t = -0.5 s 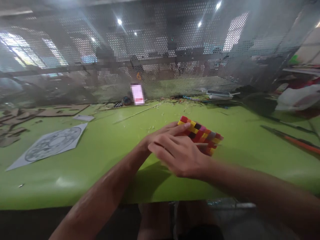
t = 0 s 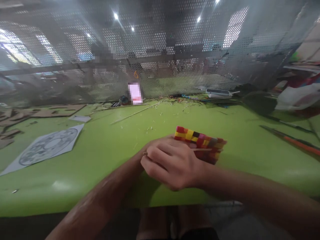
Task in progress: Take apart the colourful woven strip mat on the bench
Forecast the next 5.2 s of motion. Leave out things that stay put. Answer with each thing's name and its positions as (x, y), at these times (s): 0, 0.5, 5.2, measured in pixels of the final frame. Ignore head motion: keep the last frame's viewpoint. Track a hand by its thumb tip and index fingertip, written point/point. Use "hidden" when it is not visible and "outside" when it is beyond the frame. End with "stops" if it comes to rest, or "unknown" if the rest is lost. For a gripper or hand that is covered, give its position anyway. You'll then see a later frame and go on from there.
colourful woven strip mat: (198, 140) (197, 144) (165, 123)
thin wooden stick: (181, 152) (177, 158) (237, 133)

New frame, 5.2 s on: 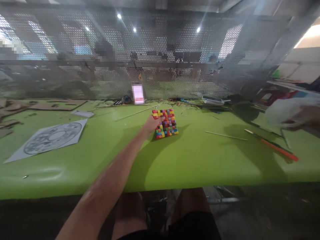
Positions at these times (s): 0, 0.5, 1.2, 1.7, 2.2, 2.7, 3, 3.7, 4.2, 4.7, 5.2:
thin wooden stick: (226, 135) (226, 135) (225, 134) (196, 117) (192, 122) (192, 123) (192, 122) (192, 124) (191, 125) stops
left hand: (168, 117)/(165, 118) (169, 119)/(167, 120) (172, 125)/(170, 121) (168, 125)/(167, 120) (168, 126)/(166, 120) (168, 125)/(167, 118) stops

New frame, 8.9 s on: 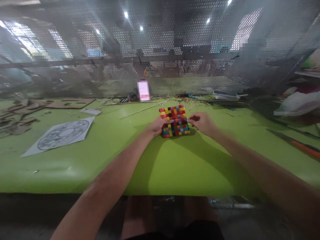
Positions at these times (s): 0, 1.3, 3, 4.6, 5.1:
colourful woven strip mat: (175, 121) (174, 121) hidden (142, 103) (161, 111)
thin wooden stick: (194, 120) (196, 123) (223, 107) (226, 122) (226, 122)
thin wooden stick: hidden hidden hidden (176, 63) (192, 112)
right hand: (186, 121)/(188, 124) (187, 121)/(188, 125) (215, 107)/(216, 108) (175, 60)/(177, 64) (191, 112)/(189, 114)

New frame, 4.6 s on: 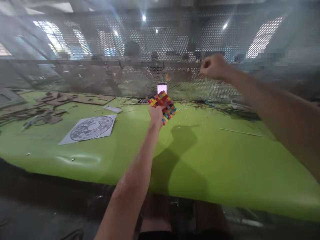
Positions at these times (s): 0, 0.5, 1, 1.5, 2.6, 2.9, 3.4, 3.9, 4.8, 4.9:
colourful woven strip mat: (163, 107) (179, 116) (186, 122) (187, 122) (191, 122) (190, 123) (190, 126) stops
thin wooden stick: (201, 72) (211, 121) (214, 123) (214, 126) (216, 126) (216, 126) (215, 128) (209, 129) (206, 129) (207, 128)
left hand: (165, 107)/(163, 99) (181, 116)/(180, 110) (188, 121)/(186, 116) (189, 120)/(187, 116) (192, 120)/(191, 116) (191, 120)/(189, 117) (192, 124)/(191, 122) (194, 126)/(194, 123) (195, 122)/(191, 121) (194, 121)/(190, 119)
right hand: (201, 70)/(201, 73) (211, 120)/(207, 122) (214, 124)/(211, 126) (211, 125)/(209, 128) (210, 124)/(209, 127) (209, 124)/(209, 128) (207, 126)/(208, 131) (205, 128)/(206, 133) (205, 130)/(206, 126) (207, 129)/(209, 127)

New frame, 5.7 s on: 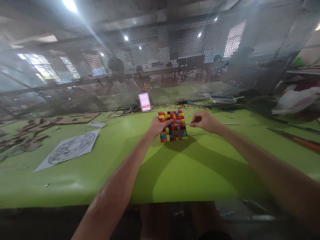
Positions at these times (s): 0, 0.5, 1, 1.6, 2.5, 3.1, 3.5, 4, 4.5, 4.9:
colourful woven strip mat: (173, 126) (175, 126) (176, 129) (176, 129) (176, 124) (179, 122) (171, 118) (172, 119) (171, 118) (172, 121)
left hand: (174, 119)/(172, 119) (177, 126)/(174, 121) (178, 127)/(175, 121) (177, 128)/(176, 122) (175, 120)/(175, 120) (176, 123)/(177, 116) (168, 119)/(167, 114) (170, 119)/(170, 112) (169, 118)/(169, 111) (170, 121)/(171, 115)
right hand: (187, 125)/(194, 125) (190, 125)/(196, 125) (193, 124)/(198, 124) (192, 125)/(196, 126) (186, 124)/(193, 125) (187, 122)/(193, 123) (193, 120)/(195, 121) stops

